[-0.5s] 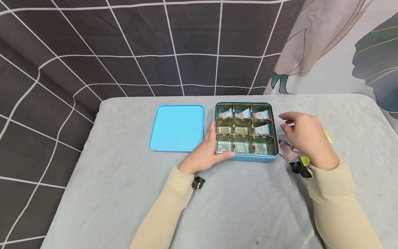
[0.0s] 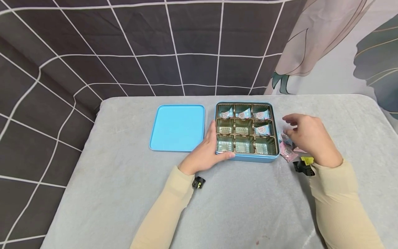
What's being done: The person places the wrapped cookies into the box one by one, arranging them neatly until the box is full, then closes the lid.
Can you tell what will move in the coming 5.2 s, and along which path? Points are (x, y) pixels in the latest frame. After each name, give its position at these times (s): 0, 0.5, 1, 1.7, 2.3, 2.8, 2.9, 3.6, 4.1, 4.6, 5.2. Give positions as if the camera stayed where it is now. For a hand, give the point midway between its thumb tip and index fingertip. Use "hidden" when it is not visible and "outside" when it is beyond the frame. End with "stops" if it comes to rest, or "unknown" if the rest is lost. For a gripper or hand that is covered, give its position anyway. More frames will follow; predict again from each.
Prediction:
blue wrapped cookie: (284, 137) (284, 137) (284, 137) (285, 138) (285, 138) (286, 136) (286, 135) (286, 130) (291, 125) (291, 122) (288, 120)
right hand: (289, 124) (289, 129) (290, 134) (291, 137) (293, 139) (293, 137) (294, 137) (297, 133) (302, 128) (302, 125) (298, 123)

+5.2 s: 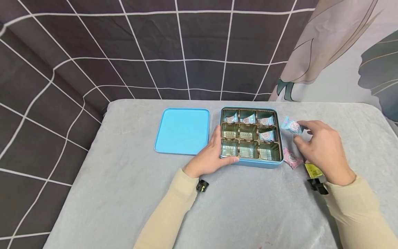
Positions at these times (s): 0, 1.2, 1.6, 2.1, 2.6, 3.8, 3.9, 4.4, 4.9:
blue wrapped cookie: (292, 126) (277, 125) (272, 126) (266, 126) (262, 128) (252, 130) stops
right hand: (302, 130) (287, 127) (282, 128) (276, 128) (270, 130) (260, 130) (260, 130) (258, 131) (256, 131)

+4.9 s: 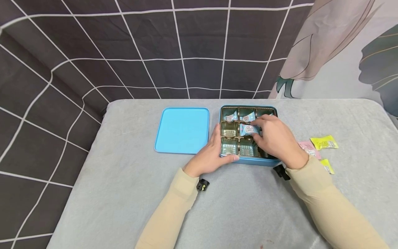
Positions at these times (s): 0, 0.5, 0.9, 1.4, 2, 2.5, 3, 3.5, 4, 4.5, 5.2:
right hand: (256, 129) (256, 129) (255, 130) (251, 132) (249, 131) (251, 129) (250, 130) (249, 131) (251, 132) (263, 129) (288, 131)

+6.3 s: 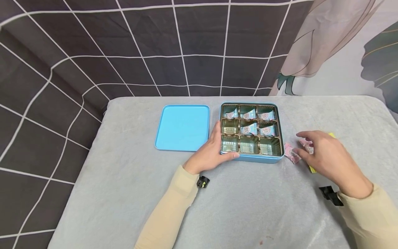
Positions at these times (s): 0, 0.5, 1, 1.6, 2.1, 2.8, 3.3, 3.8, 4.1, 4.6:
pink wrapped cookie: (292, 154) (292, 154) (291, 152) (291, 153) (290, 153) (292, 153) (293, 150) (297, 148) (298, 145) (300, 141)
right hand: (301, 143) (296, 152) (292, 154) (293, 156) (295, 155) (295, 153) (300, 151) (305, 149) (307, 146) (309, 143)

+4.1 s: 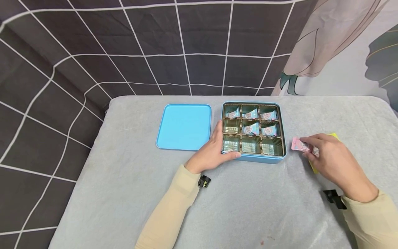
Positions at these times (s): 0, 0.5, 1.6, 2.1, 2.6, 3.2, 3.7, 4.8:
pink wrapped cookie: (300, 145) (302, 141) (291, 131) (280, 127) (267, 126) (254, 125) (243, 125) (233, 126)
right hand: (310, 147) (312, 144) (299, 134) (287, 128) (272, 127) (259, 126) (248, 126) (237, 125)

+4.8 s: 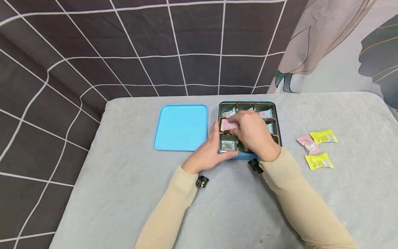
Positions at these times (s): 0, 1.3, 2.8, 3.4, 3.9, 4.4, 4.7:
right hand: (233, 125) (231, 125) (227, 124) (230, 122) (238, 122) (254, 124) (266, 126)

